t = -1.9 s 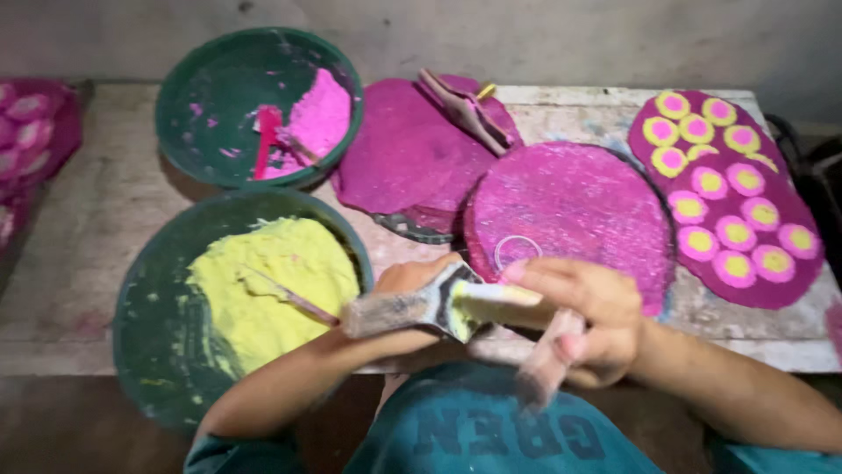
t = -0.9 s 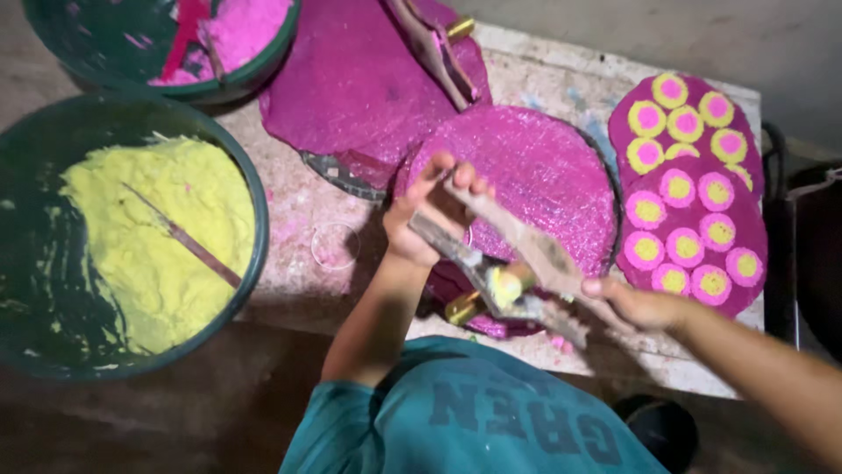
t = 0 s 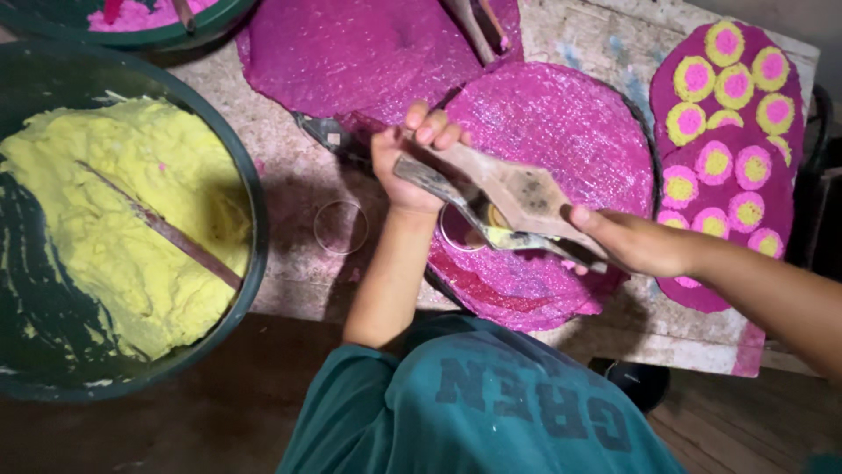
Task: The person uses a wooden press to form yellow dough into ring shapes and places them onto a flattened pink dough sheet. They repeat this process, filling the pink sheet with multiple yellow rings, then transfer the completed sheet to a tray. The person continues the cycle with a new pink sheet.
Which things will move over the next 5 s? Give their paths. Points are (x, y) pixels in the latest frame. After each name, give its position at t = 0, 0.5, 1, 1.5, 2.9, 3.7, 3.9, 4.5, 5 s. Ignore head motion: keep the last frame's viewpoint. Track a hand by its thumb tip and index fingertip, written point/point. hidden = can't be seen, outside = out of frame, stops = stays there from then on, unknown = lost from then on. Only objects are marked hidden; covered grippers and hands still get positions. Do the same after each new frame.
wooden dough press with brass nozzle: (510, 204) (501, 197) (472, 195) (626, 185) (652, 234) (488, 196) (504, 199) (489, 193) (628, 198)
thin white ring mold: (464, 226) (464, 226) (464, 226) (471, 219) (473, 211) stops
left hand: (392, 130)/(408, 127) (385, 128)/(408, 129) (365, 110)/(385, 119) (482, 209)/(476, 142) (465, 245)/(470, 235) (369, 95)/(406, 125) (398, 107)/(423, 134) (394, 94)/(413, 125) (474, 245)/(486, 166)
right hand: (574, 208)/(559, 245) (550, 210)/(555, 250) (519, 215)/(517, 249) (688, 226)/(639, 243) (688, 306)/(613, 267) (528, 221)/(528, 243) (541, 216)/(554, 248) (525, 211)/(532, 230) (676, 250)/(628, 255)

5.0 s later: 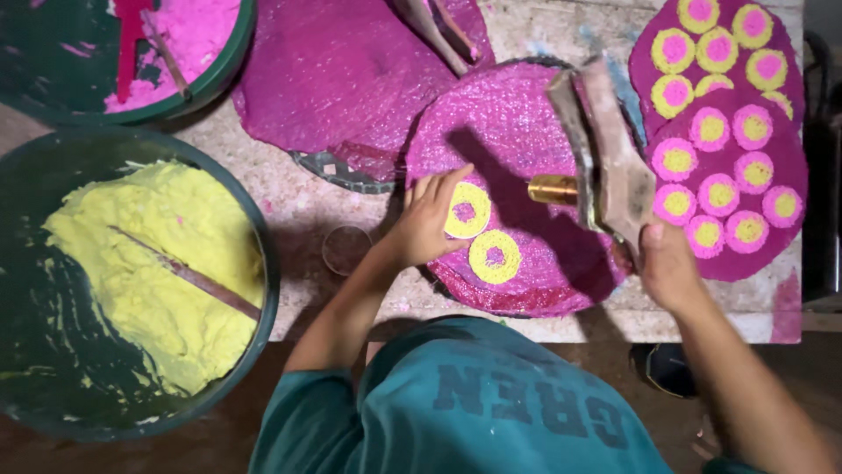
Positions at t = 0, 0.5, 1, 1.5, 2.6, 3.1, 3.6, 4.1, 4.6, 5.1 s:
wooden dough press with brass nozzle: (605, 178) (640, 196) (506, 344) (501, 464) outside outside outside outside outside outside
thin white ring mold: (464, 211) (473, 194) (437, 152) stops
wooden-handled dough knife: (187, 273) (187, 273) (187, 273) (187, 273) hidden (58, 350) outside (33, 371) (27, 359) (71, 348)
left hand: (465, 245)/(464, 168) (477, 231)/(473, 154) (553, 360)/(589, 299) (462, 454)/(478, 423) outside outside (24, 383)/outside outside outside outside
right hand: (658, 221)/(617, 233) (673, 256)/(613, 253) (589, 410)/(607, 342) outside (142, 279)/(145, 264) (66, 349)/(84, 334) (32, 444)/outside (27, 425)/outside outside outside

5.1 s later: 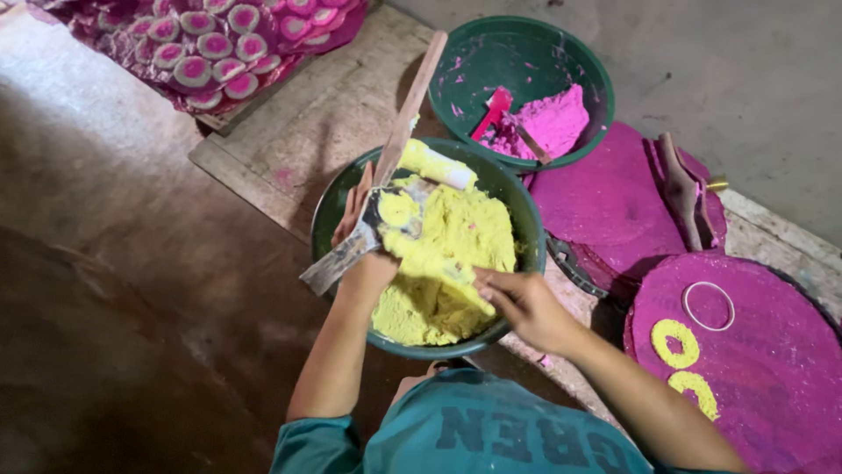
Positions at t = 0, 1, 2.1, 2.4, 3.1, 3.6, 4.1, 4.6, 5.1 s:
wooden dough press with brass nozzle: (388, 198) (587, 315) outside outside outside (788, 393) (771, 333) (770, 329) (747, 334)
round tray lined with pink mesh sheet: (739, 366) (739, 366) (703, 346) (696, 347) (766, 367) stops
left hand: (419, 217)/(391, 166) (552, 354)/(565, 316) (649, 271)/(635, 248) (622, 292)/(629, 286) (677, 372)/(695, 350) (742, 267)/(818, 275) (698, 232)/(717, 240) (694, 235)/(713, 247) (690, 240)/(706, 250)
right hand: (476, 289)/(468, 274) (714, 303)/(705, 219) outside outside outside (832, 458)/(753, 467) (825, 370)/(783, 415) (817, 365)/(794, 393) (789, 372)/(767, 408)

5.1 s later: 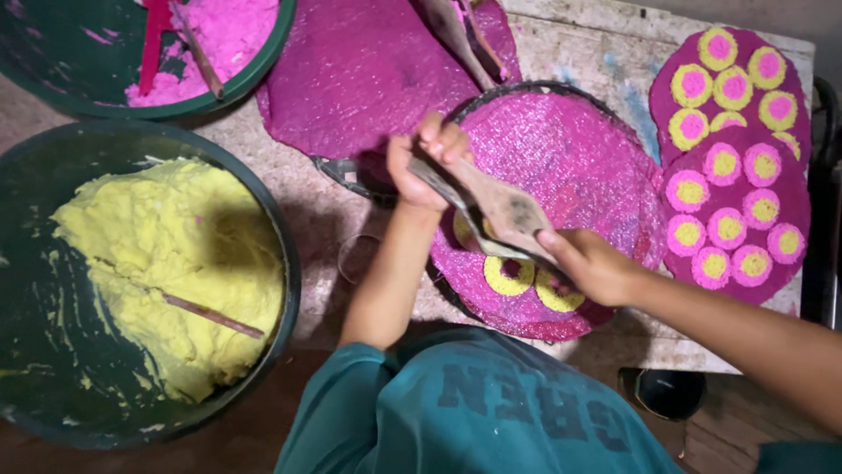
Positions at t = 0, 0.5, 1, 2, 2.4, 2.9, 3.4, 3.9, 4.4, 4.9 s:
wooden dough press with brass nozzle: (497, 215) (651, 222) (667, 229) (517, 161) (493, 143) (598, 158) (723, 266) (591, 341) outside (243, 465)
thin white ring mold: (474, 229) (474, 225) (482, 170) (482, 179) (482, 179) (482, 179) (488, 164) (505, 137) stops
left hand: (406, 135)/(424, 143) (468, 259)/(483, 184) (486, 197)/(489, 122) (421, 82)/(438, 104) (401, 54)/(418, 80) (494, 128)/(489, 108) (506, 196)/(483, 121) (635, 400)/(659, 353) (491, 462)/(504, 443) outside/(304, 457)
right hand: (543, 234)/(543, 265) (718, 275)/(647, 275) (729, 286)/(633, 276) (554, 176)/(561, 203) (530, 165)/(533, 170) (648, 195)/(637, 215) (738, 341)/(664, 305) (646, 418)/(680, 366) outside (347, 363)/(332, 378)

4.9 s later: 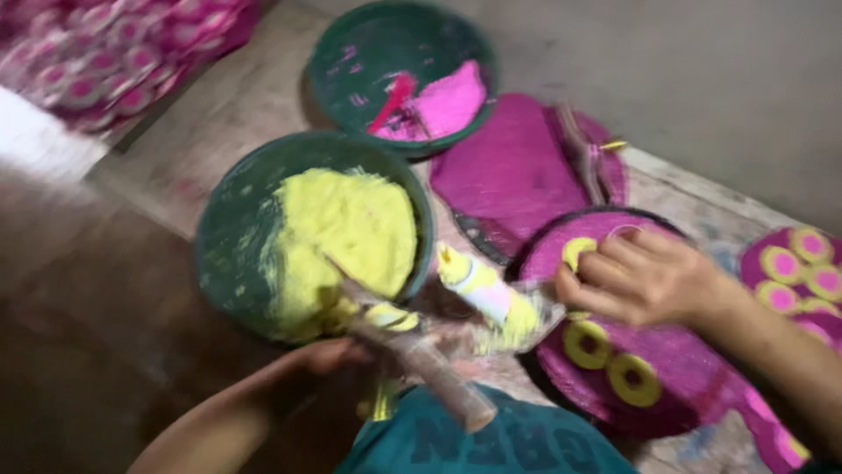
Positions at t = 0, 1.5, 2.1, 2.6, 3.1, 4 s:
wooden dough press with brass nozzle: (434, 329) (196, 252) (274, 259) (313, 247) (308, 246) (300, 240)
wooden-handled dough knife: (342, 274) hidden (378, 236) (404, 234) (419, 246) (379, 240)
left hand: (431, 373)/(445, 370) (225, 253)/(192, 231) (306, 273)/(287, 234) (330, 265)/(328, 223) (323, 265)/(323, 214) (327, 264)/(313, 207)
right hand: (555, 270)/(558, 263) (369, 273)/(349, 260) (386, 237)/(370, 227) (360, 255)/(352, 244) (357, 266)/(353, 254) (433, 256)/(410, 229)

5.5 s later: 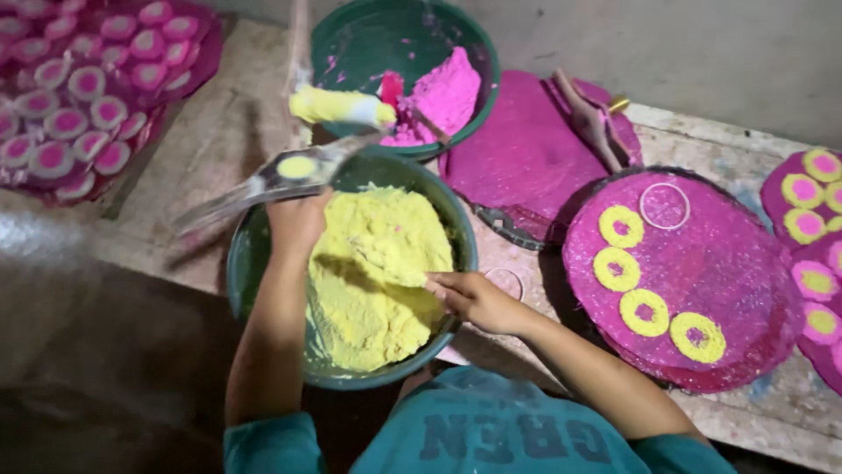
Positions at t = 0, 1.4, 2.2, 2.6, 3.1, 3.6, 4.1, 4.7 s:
wooden dough press with brass nozzle: (297, 158) (792, 334) (770, 280) (720, 277) (728, 219) (713, 221) (688, 213) outside
thin white ring mold: (664, 205) (664, 205) (664, 205) (664, 205) (664, 205) (664, 205) (664, 205) (620, 272)
wooden-handled dough knife: (424, 278) (436, 240) stops
round tray lined with pink mesh sheet: (680, 278) (680, 278) (705, 265) (720, 242) stops
left hand: (329, 180)/(319, 159) (724, 314)/(732, 302) (625, 274)/(593, 239) (672, 179)/(724, 168) (648, 144)/(665, 137) (631, 153)/(648, 156) (625, 133)/(638, 144) (659, 278)/(668, 207)
right hand: (441, 292)/(428, 278) (834, 443)/(783, 376) (819, 359)/(757, 328) (777, 332)/(722, 354) (797, 240)/(750, 267) (766, 237)/(743, 269) (729, 243)/(711, 271) outside/(817, 306)

